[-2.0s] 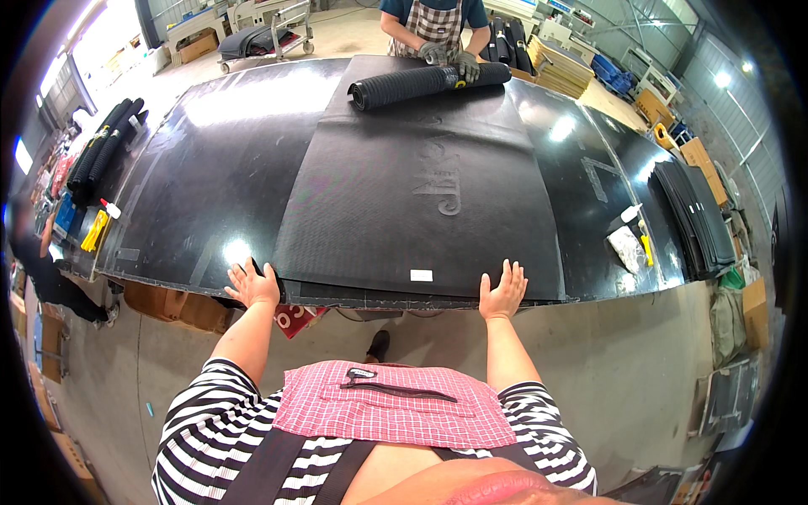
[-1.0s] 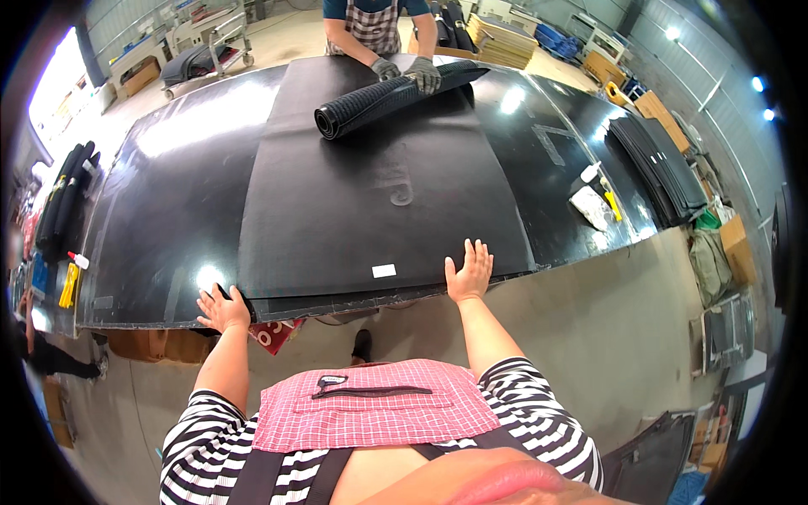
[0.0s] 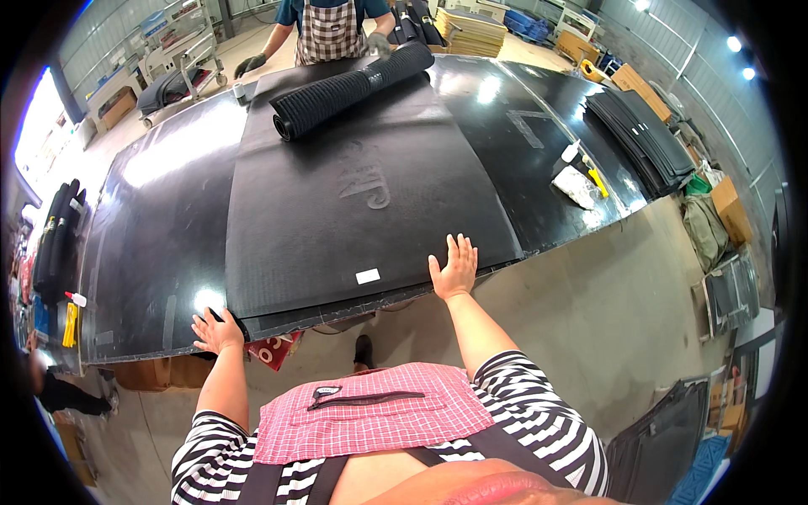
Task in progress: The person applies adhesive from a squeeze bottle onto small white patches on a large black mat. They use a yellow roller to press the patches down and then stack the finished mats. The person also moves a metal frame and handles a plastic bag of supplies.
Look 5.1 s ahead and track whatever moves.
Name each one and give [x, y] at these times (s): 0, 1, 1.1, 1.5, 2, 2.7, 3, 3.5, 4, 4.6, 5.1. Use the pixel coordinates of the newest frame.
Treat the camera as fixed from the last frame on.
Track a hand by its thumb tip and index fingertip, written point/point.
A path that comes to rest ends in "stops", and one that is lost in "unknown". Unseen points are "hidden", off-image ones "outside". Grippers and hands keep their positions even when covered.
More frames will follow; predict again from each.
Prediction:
clear plastic bag of white patches: [574, 187] [574, 187] [574, 187] [574, 187] [574, 187] [578, 189] [572, 167] [591, 181] [596, 210] [584, 213] [577, 218]

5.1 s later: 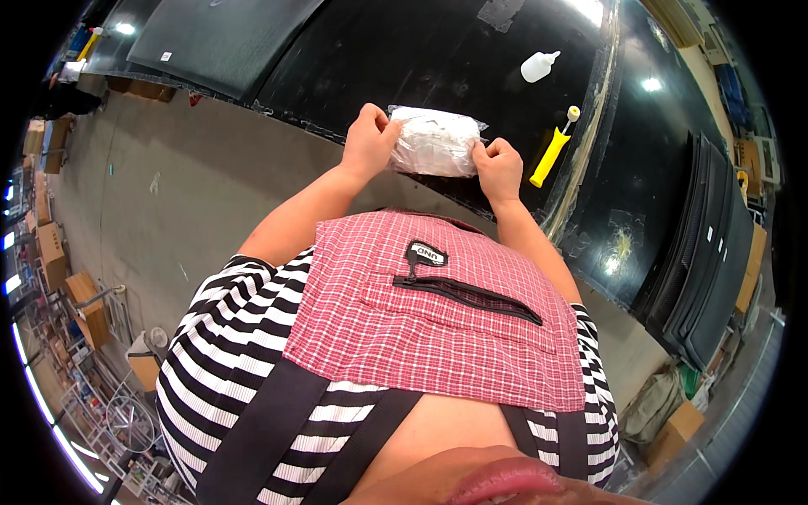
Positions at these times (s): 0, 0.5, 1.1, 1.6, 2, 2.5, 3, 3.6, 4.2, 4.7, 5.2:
clear plastic bag of white patches: [434, 141] [437, 131] [445, 143] [460, 145] [461, 146] [329, 165] [150, 193] [94, 212] [69, 158] [61, 112] [68, 80]
yellow-handled roller: [553, 150] [553, 150] [553, 150] [555, 141] [512, 73] [489, 73] [218, 115] [80, 132] [77, 101] [81, 75] [83, 60]
white squeeze bottle: [537, 67] [537, 67] [537, 67] [537, 67] [537, 67] [511, 59] [220, 84] [76, 121] [80, 91] [86, 67] [91, 50]
left hand: [400, 122]/[385, 126] [429, 140]/[429, 103] [424, 142]/[411, 98] [446, 154]/[427, 102] [441, 176]/[420, 112] [340, 175]/[324, 137] [172, 194]/[175, 169] [105, 219]/[111, 224] [80, 163]/[82, 162] [69, 118]/[71, 118] [80, 83]/[83, 77]
right hand: [476, 145]/[485, 159] [430, 162]/[447, 116] [457, 162]/[481, 121] [540, 145]/[550, 146] [509, 85]/[514, 65] [488, 82]/[491, 58] [241, 117]/[229, 93] [95, 130]/[87, 128] [91, 102]/[90, 97] [93, 76]/[92, 71] [96, 59]/[97, 52]

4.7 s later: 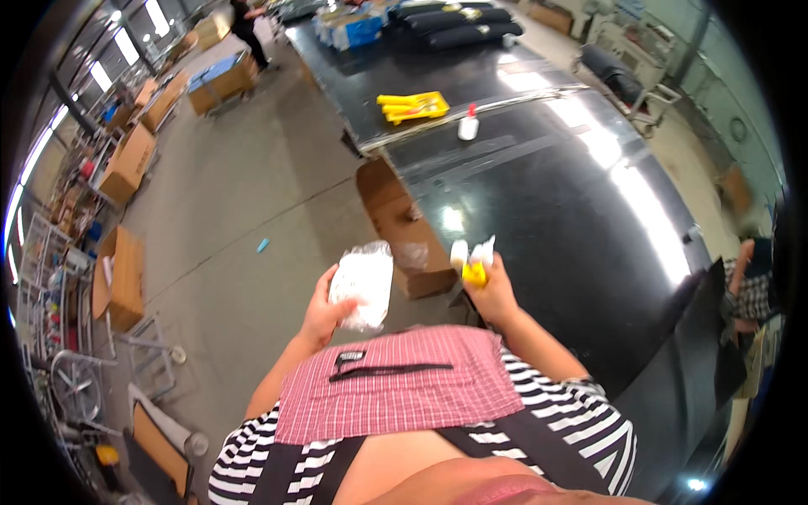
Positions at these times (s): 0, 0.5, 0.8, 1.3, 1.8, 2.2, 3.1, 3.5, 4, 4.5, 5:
clear plastic bag of white patches: [362, 285] [375, 145] [411, 125] stops
yellow-handled roller: [471, 270] [440, 164] [449, 155] [445, 148] [422, 98] stops
white squeeze bottle: [482, 255] [451, 154] [465, 152] [464, 152] [431, 105] [422, 101] [417, 89] [401, 94] [412, 91] [413, 89] [423, 75]
red bottle cap: hidden [412, 110] [412, 110] [420, 100] [430, 87] [421, 88] [414, 83] [399, 95] [401, 92] hidden hidden
white squeeze bottle with red cap: [468, 125] [468, 125] [468, 125] [468, 125] [468, 125] [468, 125] [468, 125] [468, 125] [468, 125] [468, 125] [451, 96]
left hand: [354, 296]/[338, 264] [377, 175]/[379, 153] [418, 152]/[428, 141] [424, 120]/[424, 123] [433, 88]/[439, 92] [429, 94]/[434, 96] [416, 94]/[418, 98] [399, 107]/[400, 108] [403, 96]/[399, 99] [419, 91]/[413, 89] [429, 78]/[424, 76]
right hand: [466, 283]/[466, 259] [441, 181]/[447, 165] [450, 174]/[461, 161] [446, 174]/[461, 159] [431, 136]/[421, 122] [420, 130]/[415, 119] [424, 117]/[418, 106] [402, 121]/[396, 119] [433, 138]/[438, 128] [483, 141]/[500, 131] [452, 108]/[457, 101]

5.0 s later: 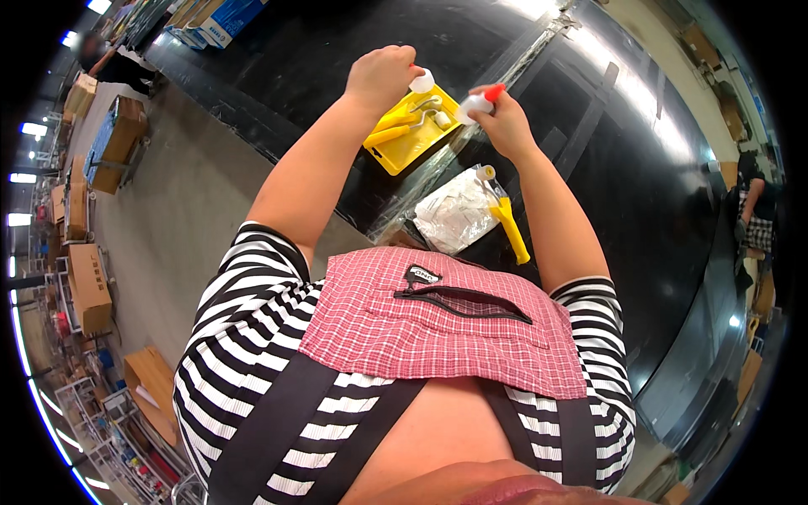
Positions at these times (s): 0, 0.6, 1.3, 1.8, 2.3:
white squeeze bottle: [422, 82] [434, 104] [450, 123] [404, 135] [412, 129]
red bottle cap: hidden hidden [444, 107] [396, 114] [403, 108]
white squeeze bottle with red cap: [478, 105] [463, 84] [457, 93] [396, 101] [402, 98]
left hand: [421, 71]/[407, 68] [439, 91]/[428, 90] [453, 110]/[443, 106] [406, 123]/[394, 120] [410, 116]/[399, 112]
right hand: [474, 113]/[475, 96] [461, 91]/[463, 75] [456, 103]/[453, 94] [397, 117]/[392, 107] [425, 116]/[414, 88]

